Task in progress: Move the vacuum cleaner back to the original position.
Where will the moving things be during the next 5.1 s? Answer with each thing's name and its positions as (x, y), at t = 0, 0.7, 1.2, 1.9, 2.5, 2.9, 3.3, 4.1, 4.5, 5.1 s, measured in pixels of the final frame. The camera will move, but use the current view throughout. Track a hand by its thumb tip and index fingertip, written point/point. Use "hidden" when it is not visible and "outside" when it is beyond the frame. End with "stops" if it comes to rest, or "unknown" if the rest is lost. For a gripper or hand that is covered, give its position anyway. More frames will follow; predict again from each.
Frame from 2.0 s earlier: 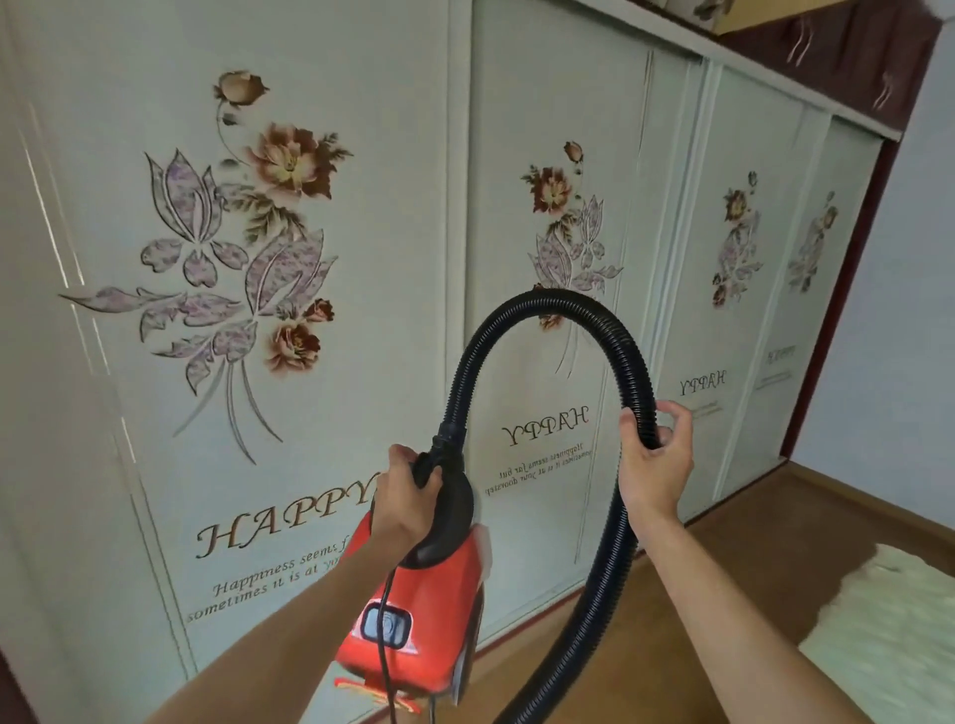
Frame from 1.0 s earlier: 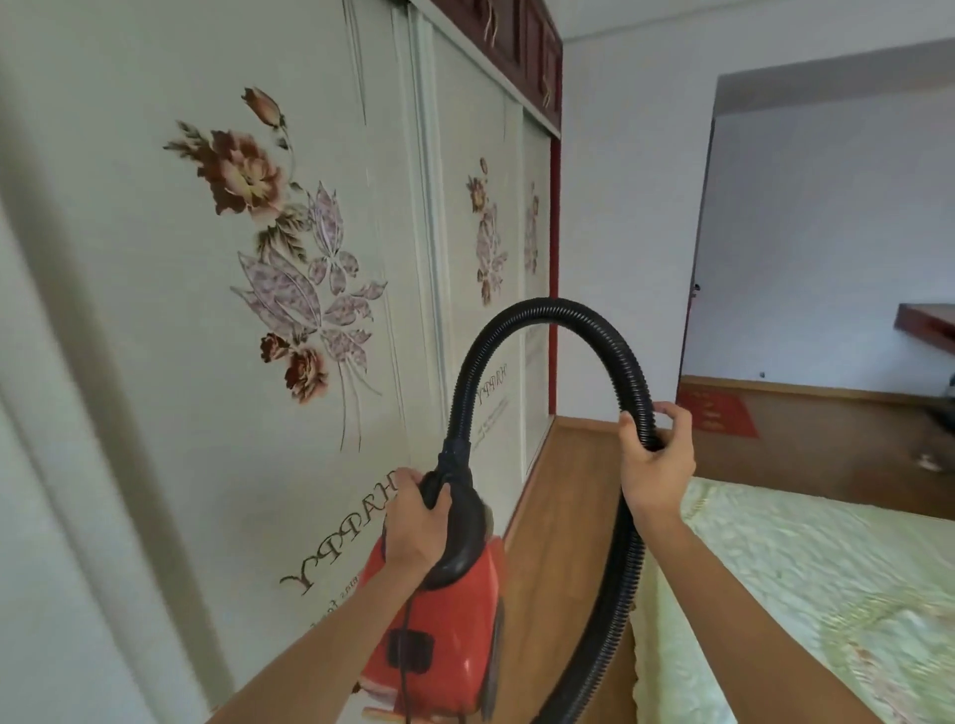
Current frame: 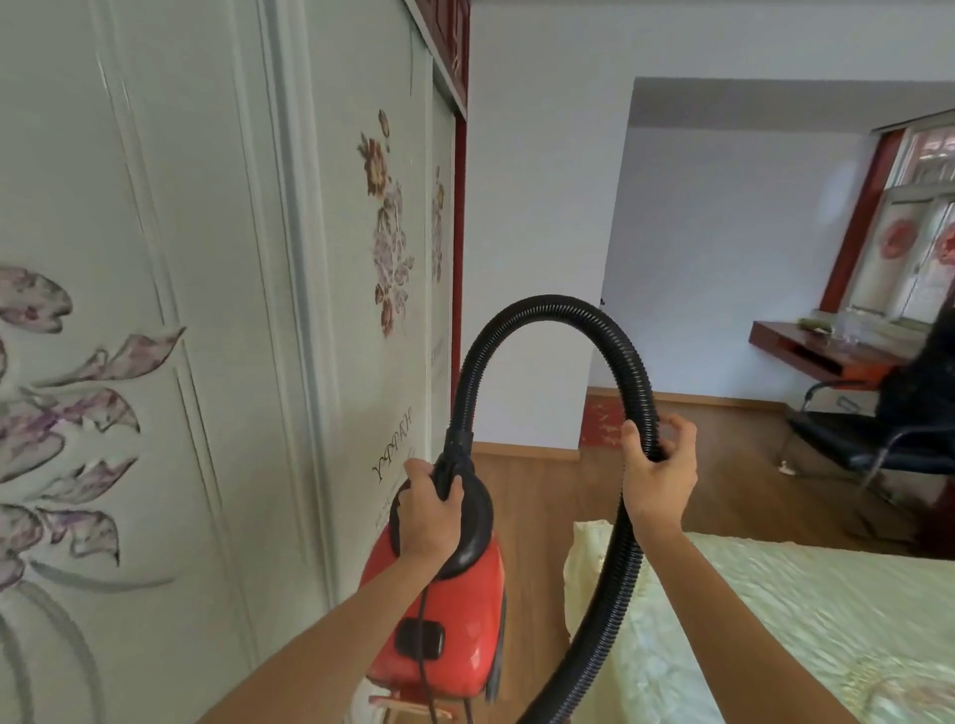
red and black vacuum cleaner with hose: (448, 587) (501, 433) (513, 385) (499, 350) (495, 353) (492, 366) (488, 381) (495, 428) (492, 437) (490, 447)
left hand: (452, 474)/(435, 476) (504, 380)/(494, 380) (510, 346)/(501, 347) (499, 329)/(492, 329) (494, 340)/(487, 340) (491, 359)/(486, 359) (488, 381)/(483, 381) (492, 426)/(489, 425) (490, 435)/(487, 433) (488, 441)/(485, 440)
right hand: (629, 421)/(655, 415) (616, 354)/(628, 351) (595, 329)/(606, 325) (563, 307)/(569, 303) (544, 321)/(549, 319) (537, 337)/(542, 334) (531, 356)/(535, 354) (529, 414)/(533, 414) (525, 424)/(529, 424) (524, 435)/(528, 435)

